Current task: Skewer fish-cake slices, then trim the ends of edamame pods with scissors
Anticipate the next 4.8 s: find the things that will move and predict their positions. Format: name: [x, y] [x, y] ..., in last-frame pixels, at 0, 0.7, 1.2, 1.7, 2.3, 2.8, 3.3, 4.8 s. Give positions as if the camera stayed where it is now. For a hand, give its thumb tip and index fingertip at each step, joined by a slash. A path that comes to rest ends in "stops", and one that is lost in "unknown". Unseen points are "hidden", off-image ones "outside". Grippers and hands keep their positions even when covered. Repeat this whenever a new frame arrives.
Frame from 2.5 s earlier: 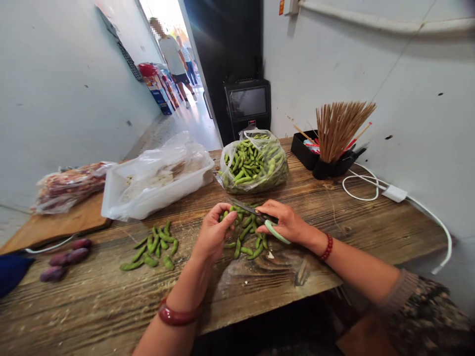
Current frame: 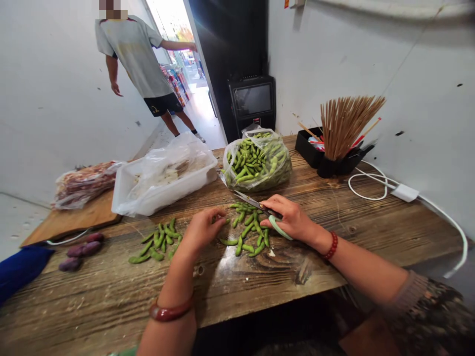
green edamame pod: hidden [218, 213] [222, 216] [221, 216] [222, 216] [215, 212] [218, 218] [228, 218]
left hand: [228, 222]/[226, 218] [235, 212]/[234, 209] [239, 214]/[239, 213] [236, 214]/[235, 215] [236, 214]/[236, 215] [229, 208]/[224, 207] [225, 205]/[222, 201] [243, 214]/[246, 212]

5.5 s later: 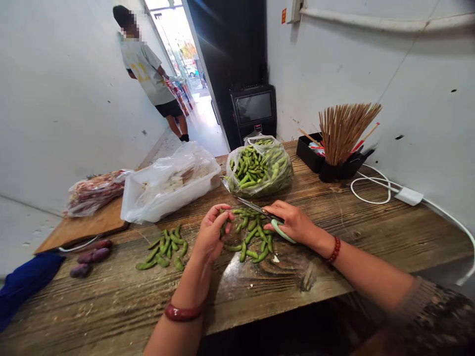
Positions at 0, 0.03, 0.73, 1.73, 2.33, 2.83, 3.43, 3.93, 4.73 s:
green edamame pod: [223, 224] [223, 225] [168, 235] hidden hidden hidden hidden hidden hidden
green edamame pod: hidden hidden hidden hidden [229, 215] [236, 211] [235, 221] [237, 209] [238, 219]
left hand: [232, 213]/[230, 212] [231, 212]/[229, 212] [182, 232]/[181, 224] [266, 230]/[267, 223] [240, 213]/[238, 213] [243, 213]/[245, 208] [250, 220]/[254, 220] [241, 213]/[242, 209] [252, 217]/[251, 214]
right hand: [266, 229]/[261, 213] [266, 228]/[261, 213] [268, 229]/[262, 213] [267, 225]/[262, 208] [267, 224]/[263, 208] [266, 233]/[261, 211] [266, 240]/[258, 215] [268, 233]/[263, 212] [267, 235]/[261, 213]

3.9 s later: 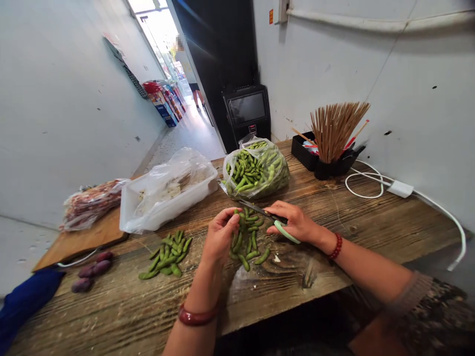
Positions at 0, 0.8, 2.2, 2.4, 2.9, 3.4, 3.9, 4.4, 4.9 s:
left hand: [240, 217]/[241, 213] [251, 220]/[250, 217] [241, 222]/[243, 221] [251, 230]/[255, 229] [249, 228]/[252, 229] [246, 219]/[248, 219] [250, 220]/[250, 219] [249, 220]/[248, 220] [235, 214]/[231, 212]

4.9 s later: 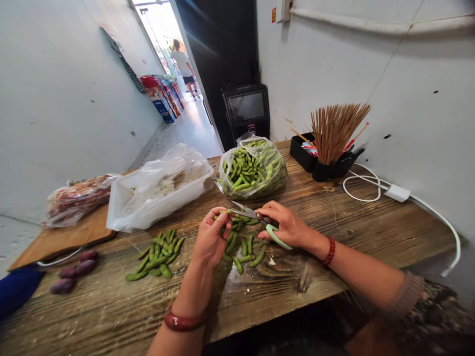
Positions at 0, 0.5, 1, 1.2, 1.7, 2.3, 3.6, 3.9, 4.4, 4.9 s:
green edamame pod: [223, 214] [230, 220] [224, 216] [215, 220] hidden hidden hidden hidden hidden hidden
left hand: [231, 213]/[226, 212] [244, 219]/[239, 219] [232, 216]/[227, 212] [216, 213]/[214, 211] [243, 226]/[242, 226] [241, 221]/[242, 215] [233, 214]/[236, 212] [238, 218]/[238, 220] [240, 221]/[240, 226] [242, 222]/[242, 227]

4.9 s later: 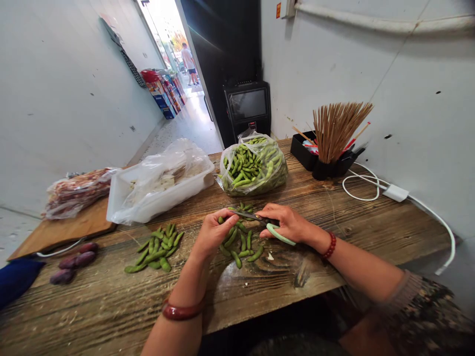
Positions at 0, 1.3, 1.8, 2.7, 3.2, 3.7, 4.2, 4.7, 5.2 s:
left hand: [241, 217]/[241, 222] [240, 214]/[239, 213] [242, 215]/[239, 216] [240, 229]/[247, 226] [237, 215]/[232, 215] [243, 216]/[240, 215] [246, 219]/[243, 218] [233, 211]/[230, 208] [240, 215]/[236, 212]
right hand: [261, 238]/[253, 218] [261, 233]/[253, 213] [262, 233]/[255, 214] [262, 225]/[258, 210] [261, 228]/[257, 211] [260, 236]/[254, 213] [260, 236]/[253, 216] [259, 232]/[254, 211] [259, 236]/[252, 214]

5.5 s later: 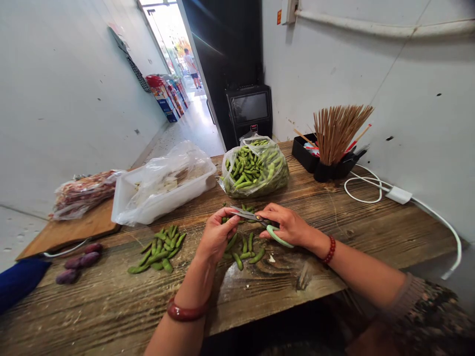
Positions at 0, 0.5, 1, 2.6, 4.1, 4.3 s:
left hand: [243, 217]/[239, 215] [235, 214]/[233, 209] [230, 214]/[232, 213] [242, 216]/[243, 216] [234, 212]/[228, 211] [238, 214]/[232, 212]

